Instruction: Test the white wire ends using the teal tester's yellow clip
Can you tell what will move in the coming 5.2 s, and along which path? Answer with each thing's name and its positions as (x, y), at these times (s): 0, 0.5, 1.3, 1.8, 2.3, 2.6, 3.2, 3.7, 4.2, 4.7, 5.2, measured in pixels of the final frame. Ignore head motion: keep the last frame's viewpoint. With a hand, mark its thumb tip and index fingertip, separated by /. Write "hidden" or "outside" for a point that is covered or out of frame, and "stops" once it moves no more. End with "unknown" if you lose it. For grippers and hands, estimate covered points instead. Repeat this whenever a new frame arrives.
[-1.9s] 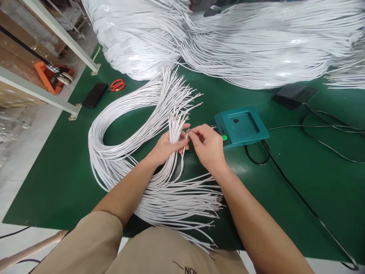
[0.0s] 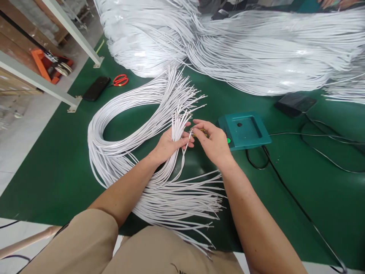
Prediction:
left hand: (192, 138)/(190, 124) (193, 139)/(191, 128) (192, 139)/(189, 129) (191, 140)/(189, 131) (188, 137)/(186, 131) (188, 138)/(185, 130) (191, 139)/(187, 133) (191, 138)/(191, 129) (189, 137)/(188, 128) stops
right hand: (197, 129)/(192, 131) (196, 127)/(192, 135) (211, 132)/(204, 135) (216, 125)/(214, 121) (195, 136)/(192, 135) (187, 140)/(183, 143) (192, 131)/(191, 133) (191, 133)/(190, 135) (206, 130)/(201, 132) (208, 131)/(203, 135) (218, 124)/(218, 115)

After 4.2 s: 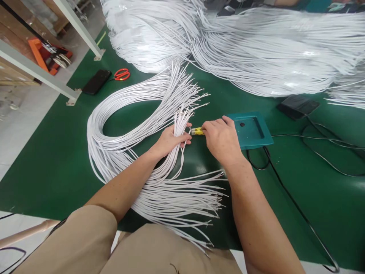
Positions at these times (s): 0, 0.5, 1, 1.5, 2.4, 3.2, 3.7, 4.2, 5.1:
bundle of white wires: (173, 154) (174, 155) (171, 154) (171, 153) (170, 153) (170, 151) (168, 151) (172, 155) (173, 161)
left hand: (191, 136)/(190, 126) (192, 137)/(190, 128) (190, 135)/(188, 127) (187, 134)/(186, 128) (182, 133)/(176, 128) (186, 133)/(182, 128) (184, 134)/(176, 130) (192, 144)/(185, 136) (196, 146)/(189, 142)
right hand: (208, 129)/(203, 131) (211, 130)/(204, 134) (220, 123)/(221, 114) (181, 144)/(185, 140) (178, 153)/(184, 158) (177, 153)/(187, 158) (183, 161)/(185, 168) (190, 134)/(192, 134) (195, 128)/(200, 141)

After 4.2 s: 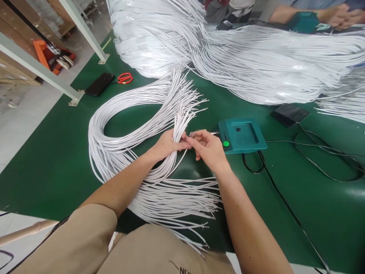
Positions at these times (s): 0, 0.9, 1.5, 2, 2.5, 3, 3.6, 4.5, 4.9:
left hand: (191, 147)/(184, 139) (195, 148)/(188, 144) (193, 142)/(192, 130) (190, 141)/(191, 132) (189, 141)/(191, 131) (191, 142)/(191, 134) (191, 138)/(189, 130) (188, 138)/(186, 130) (187, 140)/(185, 130)
right hand: (189, 137)/(191, 137) (194, 131)/(199, 144) (194, 132)/(193, 137) (196, 136)/(194, 142) (191, 135)/(189, 138) (196, 138)/(193, 139) (207, 134)/(202, 134) (203, 135)/(199, 132) (181, 155)/(183, 158)

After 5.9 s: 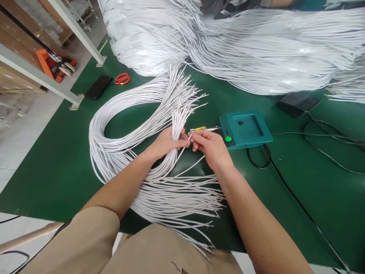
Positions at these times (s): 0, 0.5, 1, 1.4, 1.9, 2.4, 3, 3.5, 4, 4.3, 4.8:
left hand: (191, 144)/(183, 135) (191, 143)/(184, 136) (193, 142)/(185, 137) (192, 142)/(184, 137) (191, 140)/(191, 125) (191, 138)/(190, 127) (190, 137)/(189, 127) (188, 137)/(187, 128) stops
right hand: (191, 133)/(192, 138) (191, 132)/(190, 133) (195, 132)/(192, 135) (195, 127)/(194, 138) (191, 131)/(191, 134) (201, 130)/(198, 126) (210, 130)/(204, 133) (210, 130)/(204, 133) unknown

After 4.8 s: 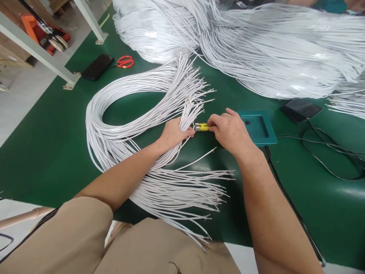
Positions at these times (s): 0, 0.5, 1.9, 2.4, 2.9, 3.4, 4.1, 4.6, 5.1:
left hand: (194, 132)/(192, 124) (196, 133)/(194, 125) (202, 136)/(197, 133) (202, 136)/(194, 133) (202, 137)/(196, 134) (203, 136)/(198, 136) (202, 135)/(197, 130) (200, 131)/(200, 121) (198, 131)/(197, 122)
right hand: (214, 125)/(209, 126) (229, 120)/(231, 108) (201, 128)/(204, 132) (203, 127)/(203, 129) (207, 129)/(205, 129) (207, 127)/(204, 128) (203, 128)/(201, 132) (214, 126)/(209, 122) (214, 127)/(210, 126)

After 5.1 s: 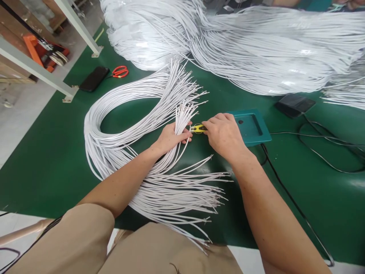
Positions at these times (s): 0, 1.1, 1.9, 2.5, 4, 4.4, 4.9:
left hand: (192, 134)/(191, 125) (189, 134)/(187, 125) (185, 125)/(182, 121) (195, 136)/(189, 133) (199, 139)/(190, 136) (196, 138)/(189, 135) (195, 138)/(189, 134)
right hand: (208, 128)/(204, 127) (194, 137)/(190, 134) (184, 147)/(187, 156) (194, 132)/(194, 128) (202, 123)/(197, 131) (200, 125)/(195, 129) (197, 130)/(195, 128)

